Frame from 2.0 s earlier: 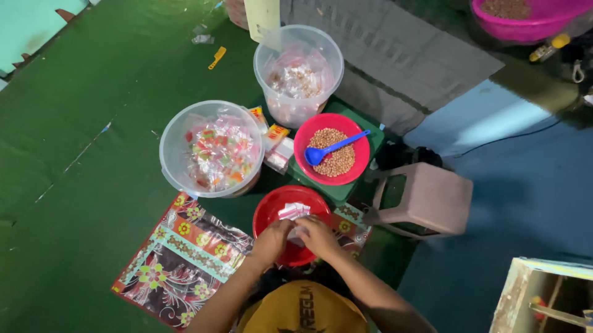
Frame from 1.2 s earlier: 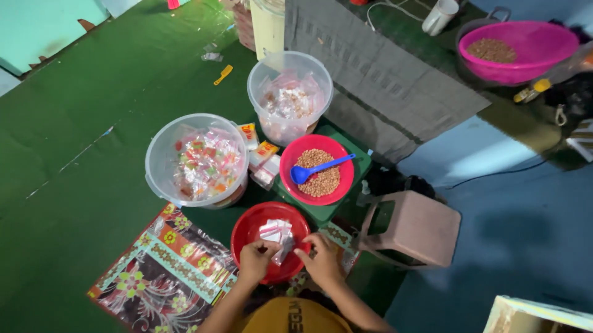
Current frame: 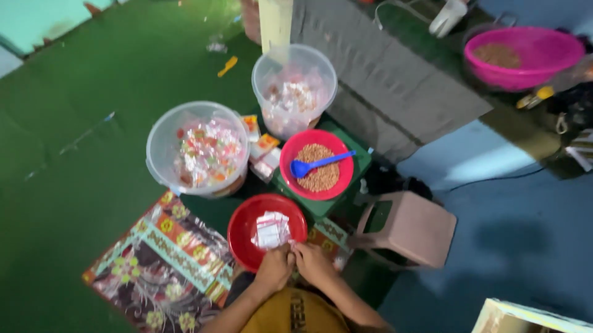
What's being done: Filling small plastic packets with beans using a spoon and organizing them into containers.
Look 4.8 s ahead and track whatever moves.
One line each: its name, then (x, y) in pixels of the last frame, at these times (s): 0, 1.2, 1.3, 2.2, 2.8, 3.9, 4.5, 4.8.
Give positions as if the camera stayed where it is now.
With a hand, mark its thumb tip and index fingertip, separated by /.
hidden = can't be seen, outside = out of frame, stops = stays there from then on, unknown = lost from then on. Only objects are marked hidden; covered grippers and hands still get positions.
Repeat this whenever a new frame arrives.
blue plastic spoon: (318, 164) (318, 164) (318, 164) (324, 151) (312, 175) (280, 219) (318, 199) (323, 191)
small clear zip packet: (292, 246) (273, 240) (275, 241) (248, 260) (256, 248) (271, 215) (267, 219) (262, 227)
left hand: (290, 254)/(291, 257) (275, 237)/(271, 236) (275, 235)/(270, 237) (251, 266)/(250, 264) (256, 254)/(255, 251) (270, 214)/(268, 212) (266, 219)/(266, 216) (256, 234)/(255, 233)
right hand: (296, 252)/(294, 252) (282, 241)/(283, 235) (286, 238)/(290, 234) (330, 141)/(326, 144) (319, 182)/(316, 174) (287, 239)/(282, 228) (328, 212)/(327, 205) (314, 217)/(323, 210)

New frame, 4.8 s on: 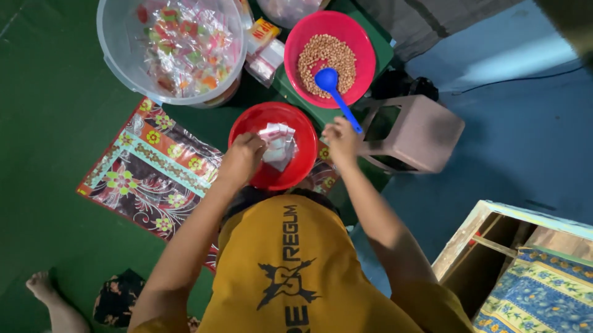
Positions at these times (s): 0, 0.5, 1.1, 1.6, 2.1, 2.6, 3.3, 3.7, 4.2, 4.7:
blue plastic spoon: (336, 96) (329, 75) stops
small clear zip packet: (270, 141) (269, 160) (280, 141) (280, 152) (279, 162) (310, 177) hidden hidden hidden hidden
left hand: (264, 149)/(262, 147) (264, 167)/(264, 167) (274, 145)/(276, 145) (276, 150)/(280, 148) (280, 162)/(281, 160) (310, 176)/(314, 174) (291, 81)/(295, 71) (276, 106)/(275, 109) (287, 92)/(277, 80) (289, 81)/(275, 77)
right hand: (327, 127)/(336, 119) (290, 146)/(288, 142) (286, 143)/(283, 134) (286, 150)/(288, 145) (285, 161)/(283, 157) (313, 174)/(313, 172) (334, 177)/(334, 173) (320, 198)/(322, 194) (349, 215)/(347, 213) (377, 212)/(374, 209)

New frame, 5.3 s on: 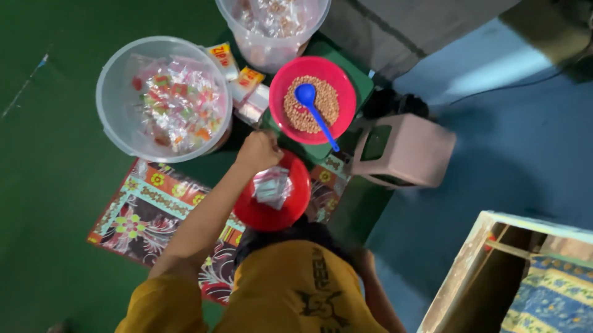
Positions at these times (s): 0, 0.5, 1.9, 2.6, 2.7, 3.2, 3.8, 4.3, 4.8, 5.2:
small clear zip packet: hidden hidden hidden (266, 191) (264, 190) (277, 209) (272, 210) (295, 198) (279, 205) (270, 202)
left hand: (275, 152)/(274, 150) (260, 147)/(259, 146) (257, 185)/(259, 184) (260, 194)/(259, 189) (258, 193)/(256, 186) (279, 204)/(279, 203) (272, 212)/(276, 215) (290, 213)/(293, 208) (275, 198)/(273, 198) (263, 206)/(264, 206)
right hand: (345, 253)/(348, 253) (340, 260)/(343, 257) (322, 222)/(323, 217) (286, 206)/(285, 194) (291, 207)/(289, 196) (278, 205)/(281, 199) (278, 213)/(277, 212) (299, 201)/(304, 203) (286, 202)/(288, 197) (274, 196)/(276, 190)

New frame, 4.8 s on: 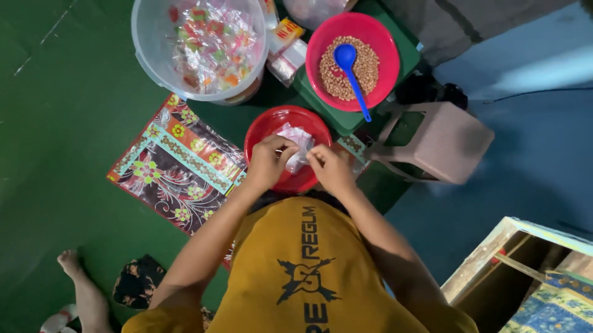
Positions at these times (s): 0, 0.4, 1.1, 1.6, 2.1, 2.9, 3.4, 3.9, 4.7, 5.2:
blue plastic spoon: (352, 79) (352, 79) (360, 70) (343, 74) (373, 83) (322, 125) (321, 129) (355, 109) (359, 64) (359, 64)
small clear zip packet: (300, 157) (291, 155) (288, 158) (287, 158) (293, 141) (298, 127) (298, 130) (293, 128) (297, 163) (301, 163)
left hand: (298, 148)/(296, 147) (283, 157)/(284, 157) (286, 160)/(283, 161) (286, 165)/(285, 163) (293, 145)/(291, 142) (299, 130)/(295, 128) (298, 132)/(295, 129) (298, 131)/(295, 126) (298, 164)/(301, 164) (290, 159)/(298, 162)
right hand: (307, 157)/(310, 153) (296, 149)/(299, 144) (377, 89)/(381, 86) (358, 89)/(354, 78) (399, 103)/(396, 93) (340, 152)/(336, 145) (335, 155)/(332, 149) (388, 129)/(383, 121) (301, 161)/(301, 157) (312, 166)/(314, 157)

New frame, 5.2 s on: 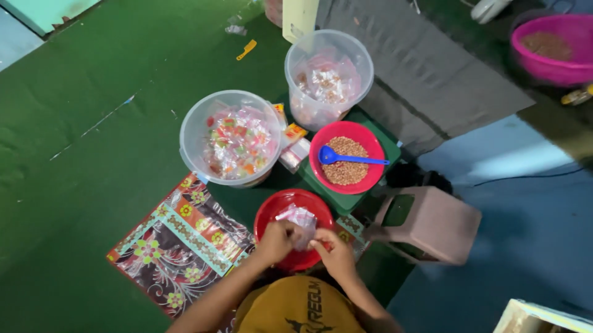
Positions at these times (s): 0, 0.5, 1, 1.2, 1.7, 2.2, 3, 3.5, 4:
small clear zip packet: hidden hidden hidden hidden (289, 225) (299, 238) (286, 237) (293, 240) (323, 234)
left hand: (294, 236)/(301, 239) (329, 183)/(323, 173) (294, 231)/(287, 219) (294, 221)/(288, 215) (282, 217)/(283, 215) (298, 233)/(291, 233) (275, 235)/(277, 236) (290, 235)/(291, 236) (324, 237)/(322, 234)
right hand: (314, 243)/(315, 235) (362, 253)/(361, 248) (348, 252)/(348, 246) (329, 254)/(329, 249) (307, 261)/(306, 253) (314, 255)/(313, 246) (302, 231)/(300, 232) (294, 239)/(296, 237) (330, 235)/(328, 237)

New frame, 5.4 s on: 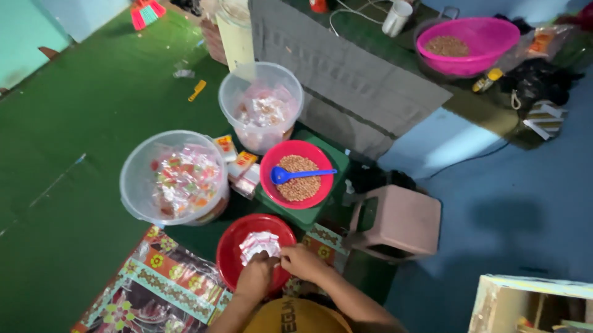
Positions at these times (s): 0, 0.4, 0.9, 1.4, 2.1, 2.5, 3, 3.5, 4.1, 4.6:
blue plastic spoon: (298, 175) (298, 175) (298, 175) (296, 175) (292, 171) (291, 185) (309, 189) (280, 225) (269, 232) (308, 204)
small clear zip packet: (276, 259) (272, 259) (251, 253) (251, 264) (256, 266) (250, 266) (253, 252) (265, 233) (258, 229) (257, 245)
left hand: (272, 269)/(279, 262) (273, 252)/(272, 253) (246, 256)/(246, 255) (243, 269)/(246, 267) (258, 271)/(255, 271) (249, 273)/(248, 271) (248, 257)/(249, 254) (263, 236)/(261, 235) (258, 232)/(256, 230) (257, 249)/(261, 245)
right hand: (284, 258)/(287, 261) (278, 258)/(275, 248) (252, 248)/(258, 243) (322, 188)/(315, 170) (307, 170)/(305, 166) (299, 185)/(294, 179) (329, 197)/(327, 191) (298, 243)/(295, 237) (281, 256)/(278, 252) (327, 213)/(329, 210)

